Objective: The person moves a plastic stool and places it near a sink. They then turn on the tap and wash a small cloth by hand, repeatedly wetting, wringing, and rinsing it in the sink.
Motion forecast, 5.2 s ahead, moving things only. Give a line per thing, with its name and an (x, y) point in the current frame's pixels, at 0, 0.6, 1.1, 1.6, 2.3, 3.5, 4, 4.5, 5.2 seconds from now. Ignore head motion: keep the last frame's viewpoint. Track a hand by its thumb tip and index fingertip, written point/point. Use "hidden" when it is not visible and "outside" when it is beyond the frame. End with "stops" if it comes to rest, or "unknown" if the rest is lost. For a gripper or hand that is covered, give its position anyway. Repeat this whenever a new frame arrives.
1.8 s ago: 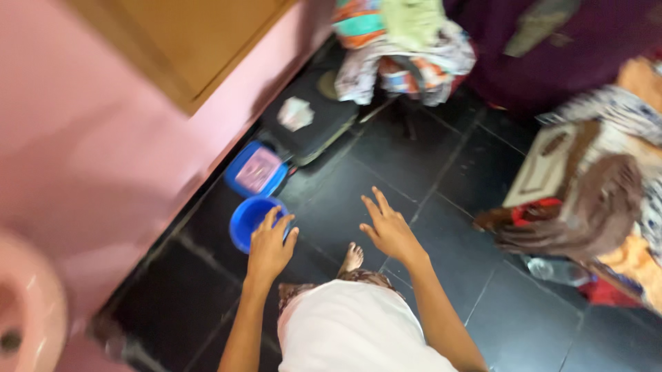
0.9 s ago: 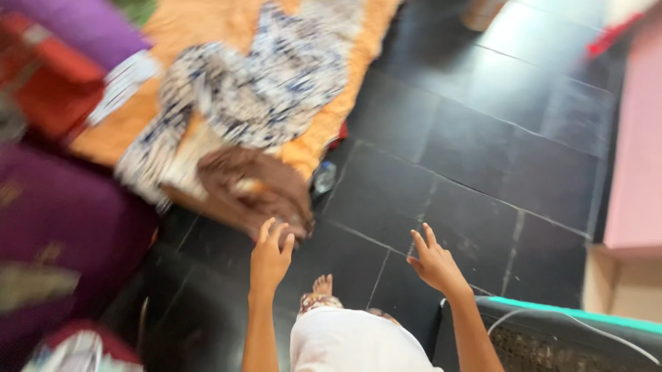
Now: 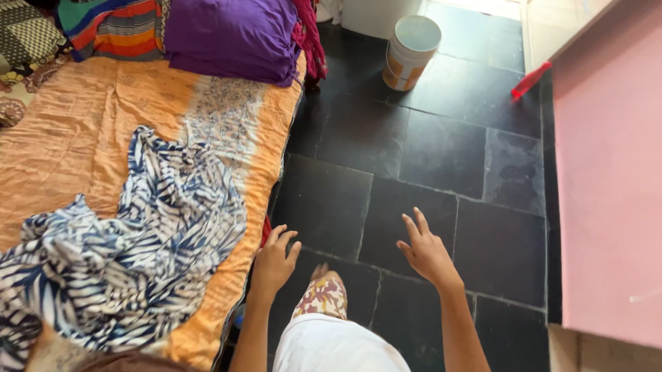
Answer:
left hand: (298, 243)/(293, 232) (348, 39)/(342, 37) outside outside outside outside outside outside outside
right hand: (398, 244)/(406, 217) (404, 90)/(406, 71) (405, 10)/outside outside outside outside outside outside outside

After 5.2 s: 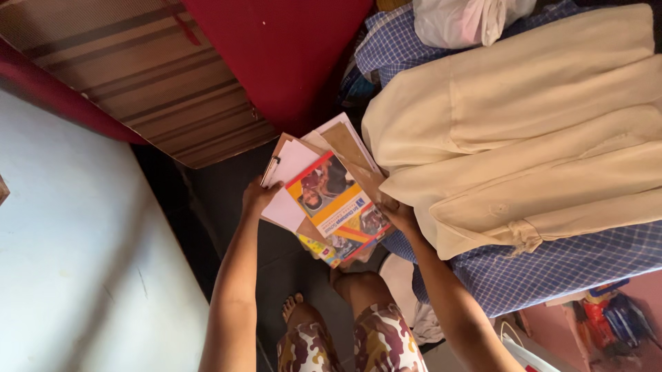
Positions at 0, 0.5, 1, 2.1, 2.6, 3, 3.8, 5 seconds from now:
beige plastic stool: (320, 240) (320, 240) (320, 240) (320, 240) (320, 240) (320, 240) (320, 240) (344, 207)
stack of books and clipboards: (327, 196) (318, 211) (310, 233) (282, 258) (204, 242) (265, 271) outside outside
left hand: (285, 183)/(269, 179) (292, 224)/(289, 231) (278, 258)/(274, 259) outside/(224, 365) outside (183, 339)/(158, 330) outside/(104, 361) (334, 290)/(300, 263)
right hand: (374, 202)/(385, 190) (373, 206)/(389, 215) (376, 247)/(378, 269) (413, 253)/(417, 269) (312, 229)/(338, 234) (340, 321)/(347, 337) (184, 365)/(191, 335) (344, 237)/(343, 231)

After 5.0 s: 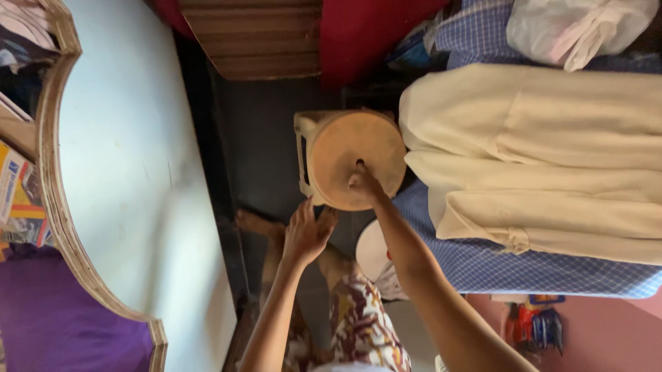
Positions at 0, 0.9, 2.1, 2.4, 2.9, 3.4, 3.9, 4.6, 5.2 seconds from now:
beige plastic stool: (354, 160) outside hidden hidden outside outside outside outside outside
left hand: (331, 225)/(309, 196) outside/(204, 323) outside outside outside outside outside outside outside
right hand: (347, 187)/(347, 181) (304, 290)/(334, 301) unknown

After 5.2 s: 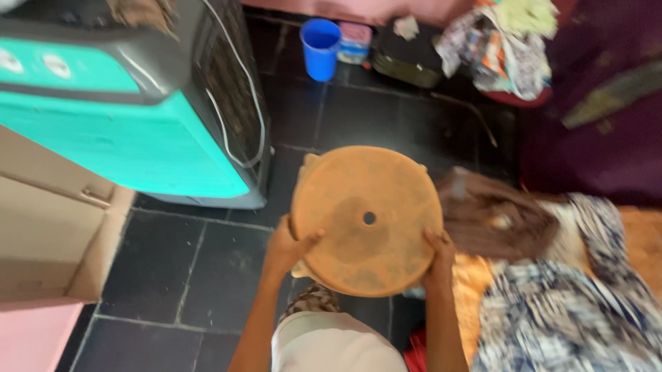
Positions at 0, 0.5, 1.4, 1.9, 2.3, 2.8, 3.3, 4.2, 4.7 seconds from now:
beige plastic stool: (366, 221) (368, 64) outside (237, 8) (222, 34) (223, 42) stops
left hand: (321, 232)/(296, 213) (335, 49)/(312, 50) outside (234, 6)/(204, 9) (227, 39)/(204, 47) (236, 20)/(225, 26) outside outside outside
right hand: (426, 229)/(423, 221) (418, 52)/(415, 57) outside outside (217, 6)/outside (238, 1)/outside outside outside outside

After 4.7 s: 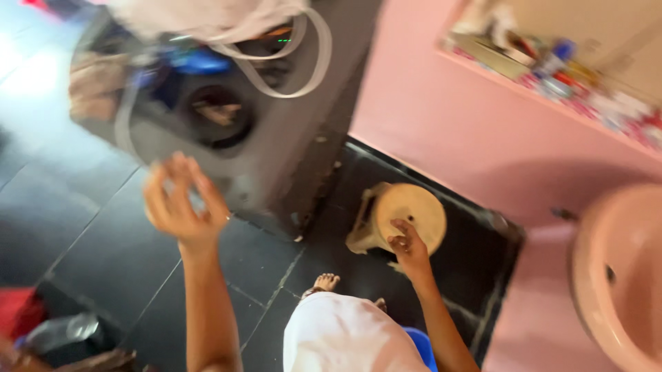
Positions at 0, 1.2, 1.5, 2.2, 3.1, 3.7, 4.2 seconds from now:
small brown cloth: (98, 85) (494, 240) (536, 334) outside outside hidden hidden
left hand: (196, 171)/(182, 158) (459, 238)/(483, 224) (514, 335)/(539, 323) (483, 310)/(486, 297) (588, 337)/(639, 339) (569, 313)/(613, 342) (609, 322)/(620, 322)
right hand: (391, 238)/(395, 220) (480, 277)/(465, 252) (527, 335)/(525, 321) outside outside (384, 364)/outside (402, 355)/(400, 360)

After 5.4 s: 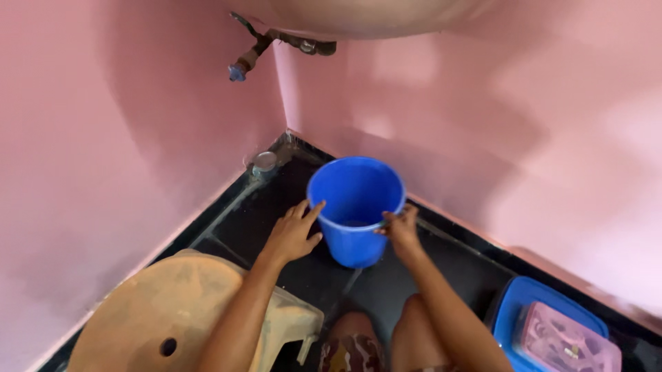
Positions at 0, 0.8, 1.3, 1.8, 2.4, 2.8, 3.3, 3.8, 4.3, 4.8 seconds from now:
blue plastic bucket: (356, 209) (331, 180) (330, 176) (330, 176) (330, 176) (330, 176) (330, 176) (330, 176) (330, 176) hidden
left hand: (319, 237)/(321, 202) (317, 242)/(314, 211) (317, 244)/(314, 217) (315, 245)/(313, 217) (306, 244)/(302, 225) (339, 294)/(333, 272) outside unknown
right hand: (388, 212)/(401, 206) (354, 196)/(362, 194) (357, 203)/(354, 198) (370, 248)/(367, 242) (405, 293)/(402, 280) (444, 338)/(441, 316) outside unknown

